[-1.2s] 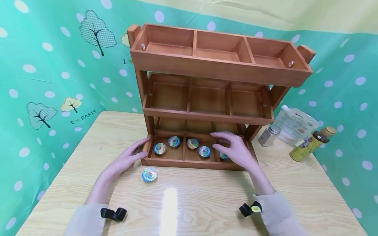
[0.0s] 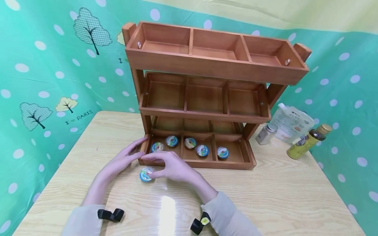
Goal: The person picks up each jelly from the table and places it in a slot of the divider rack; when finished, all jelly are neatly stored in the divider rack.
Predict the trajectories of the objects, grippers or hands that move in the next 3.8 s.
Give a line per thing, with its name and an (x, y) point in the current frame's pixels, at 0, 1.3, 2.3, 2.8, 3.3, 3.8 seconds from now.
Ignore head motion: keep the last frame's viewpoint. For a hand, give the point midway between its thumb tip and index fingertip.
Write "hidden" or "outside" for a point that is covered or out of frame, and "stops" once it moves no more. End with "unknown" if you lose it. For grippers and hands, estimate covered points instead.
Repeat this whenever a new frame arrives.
small jelly cup with blue lid: (147, 174) (148, 178) (214, 158) (235, 143) (234, 143) (233, 145)
right hand: (141, 168) (142, 180) (208, 163) (230, 145) stops

